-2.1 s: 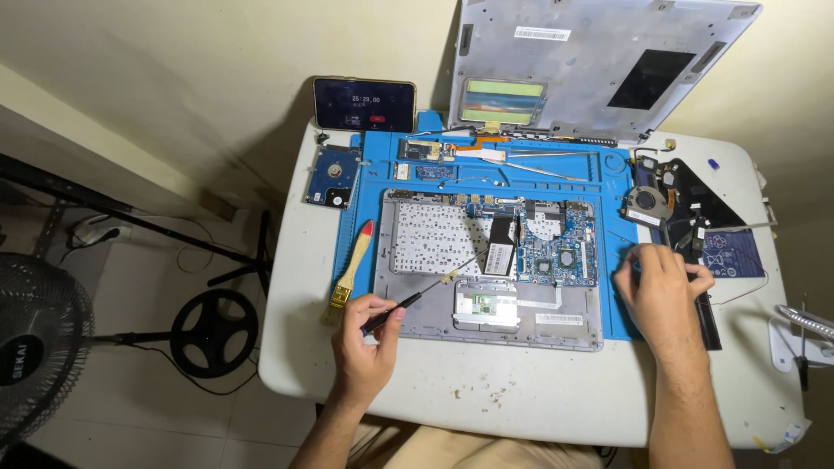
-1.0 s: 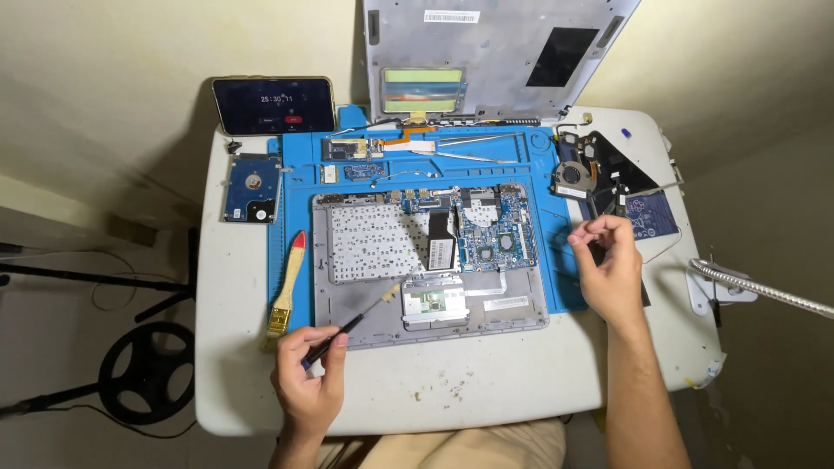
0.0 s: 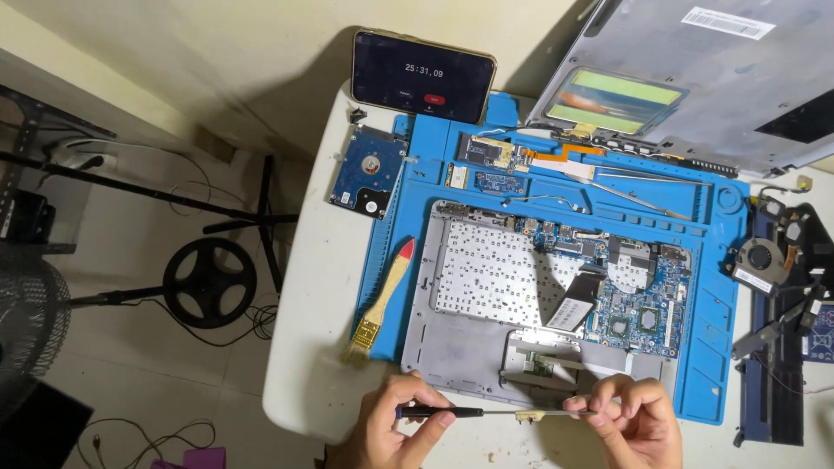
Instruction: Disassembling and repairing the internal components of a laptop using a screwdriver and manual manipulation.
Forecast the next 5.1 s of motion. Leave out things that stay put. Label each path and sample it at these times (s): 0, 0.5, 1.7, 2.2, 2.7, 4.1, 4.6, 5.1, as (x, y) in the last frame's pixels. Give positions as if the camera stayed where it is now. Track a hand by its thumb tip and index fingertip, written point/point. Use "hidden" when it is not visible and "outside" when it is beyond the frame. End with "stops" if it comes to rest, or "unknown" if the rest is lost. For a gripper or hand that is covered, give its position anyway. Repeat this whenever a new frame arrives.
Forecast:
black-handled screwdriver with taped shaft: (487, 412) (483, 417) hidden hidden (456, 421) (497, 161) (499, 155) (500, 178)

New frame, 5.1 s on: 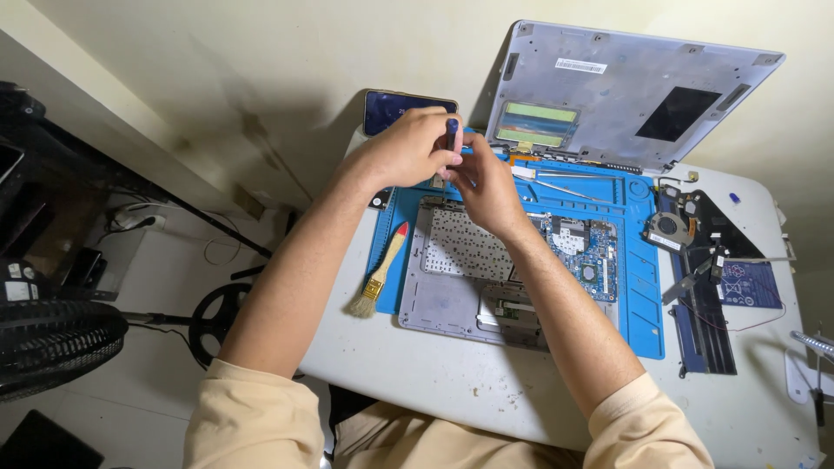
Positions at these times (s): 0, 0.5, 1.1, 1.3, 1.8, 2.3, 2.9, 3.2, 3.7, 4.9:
black-handled screwdriver with taped shaft: (448, 146) (446, 171) (457, 168) (460, 168) (462, 157) (466, 160) (468, 162) (476, 150) (466, 153) (469, 151)
left hand: (457, 162)/(459, 145) (465, 155)/(462, 143) (475, 169)/(472, 155) (470, 160)/(474, 152) (468, 158)/(466, 150) (468, 162)/(464, 156) (466, 164)/(464, 154) (456, 171)/(464, 155) (455, 160)/(455, 152) (454, 158)/(467, 154)
right hand: (442, 172)/(448, 143) (435, 170)/(466, 136) (458, 163)/(483, 120) (451, 158)/(472, 133) (444, 164)/(468, 120) (436, 169)/(475, 124) (434, 170)/(479, 130) (439, 169)/(474, 143) (442, 168)/(465, 146) (443, 161)/(485, 146)

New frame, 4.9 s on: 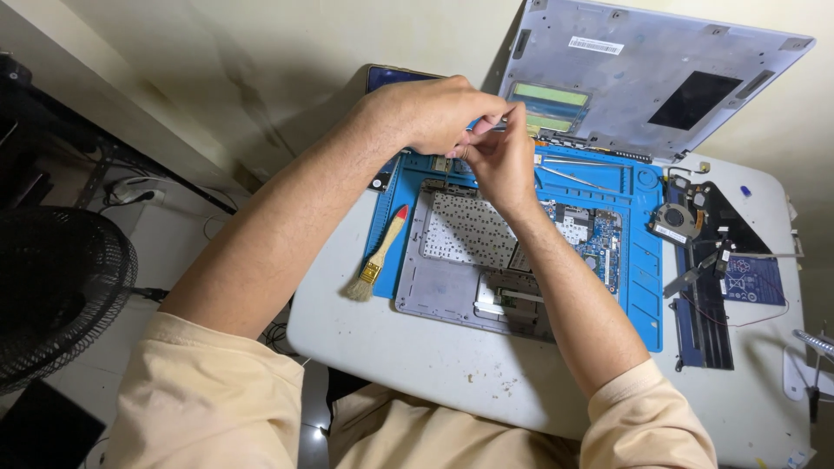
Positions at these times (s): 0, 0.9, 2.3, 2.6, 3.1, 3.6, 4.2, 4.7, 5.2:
black-handled screwdriver with taped shaft: (474, 133) (395, 193) (439, 281) (473, 307) (475, 315) (472, 317) (471, 311) (400, 188) (415, 150)
left hand: (458, 140)/(472, 136) (374, 224)/(388, 210) (414, 293)/(424, 280) (447, 308)/(452, 301) (451, 317)/(454, 309) (451, 317)/(453, 311) (449, 311)/(454, 302) (393, 188)/(382, 178) (395, 117)/(390, 142)
right hand: (446, 143)/(491, 128) (696, 260)/(692, 257) (609, 287)/(617, 288) (562, 320)/(585, 304) (554, 329)/(582, 313) (555, 329)/(580, 315) (537, 326)/(569, 310) (541, 301)/(577, 291) (558, 296)/(585, 295)

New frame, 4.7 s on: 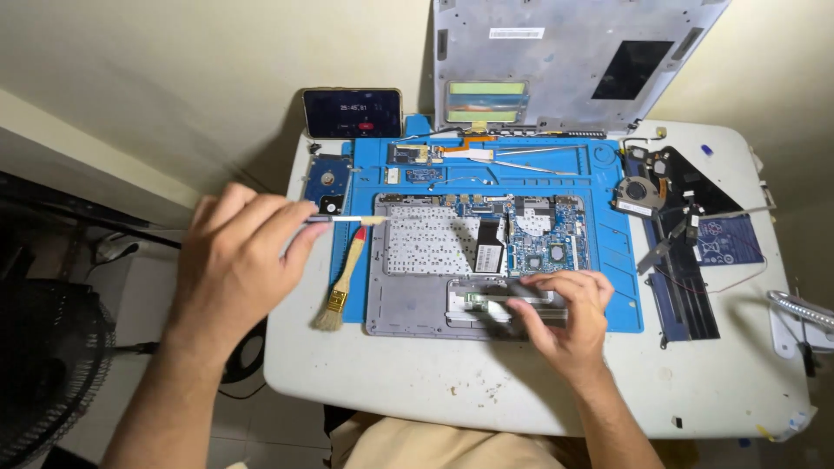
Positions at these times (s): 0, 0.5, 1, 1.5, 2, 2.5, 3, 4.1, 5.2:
black-handled screwdriver with taped shaft: (332, 219) (351, 172) (357, 173) (365, 176) (363, 172) (373, 183) (380, 183) stops
left hand: (325, 220)/(311, 212) (323, 143)/(324, 169) (330, 145)/(330, 175) (327, 146)/(330, 178) (331, 140)/(328, 174) (346, 147)/(341, 182) (356, 142)/(351, 165) (391, 161)/(382, 145) (397, 160)/(373, 145)
right hand: (507, 303)/(539, 288) (529, 292)/(554, 288) (532, 290)/(556, 288) stops

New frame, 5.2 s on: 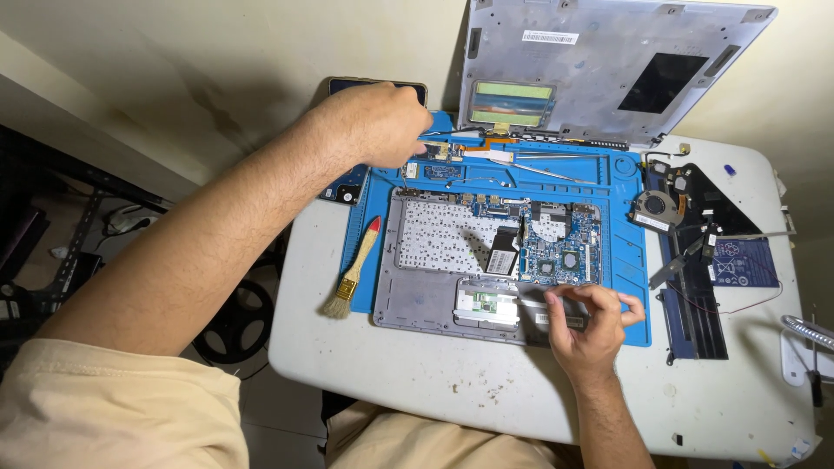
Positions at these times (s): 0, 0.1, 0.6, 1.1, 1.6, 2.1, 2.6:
black-handled screwdriver with taped shaft: (404, 169) (403, 167) (402, 170) (401, 167) (402, 172) (402, 169) (450, 265)
left hand: (423, 153)/(400, 136) (405, 148)/(412, 146) (409, 145)/(403, 148) (420, 142)/(381, 137) (414, 146)/(377, 141) (399, 167)/(370, 147) (446, 260)/(446, 259)
right hand: (551, 293)/(576, 294) (552, 292)/(577, 293) (553, 293)/(578, 294) (553, 293)/(577, 294) (559, 294)/(578, 294) (578, 307)/(581, 298) (637, 297)/(632, 286)

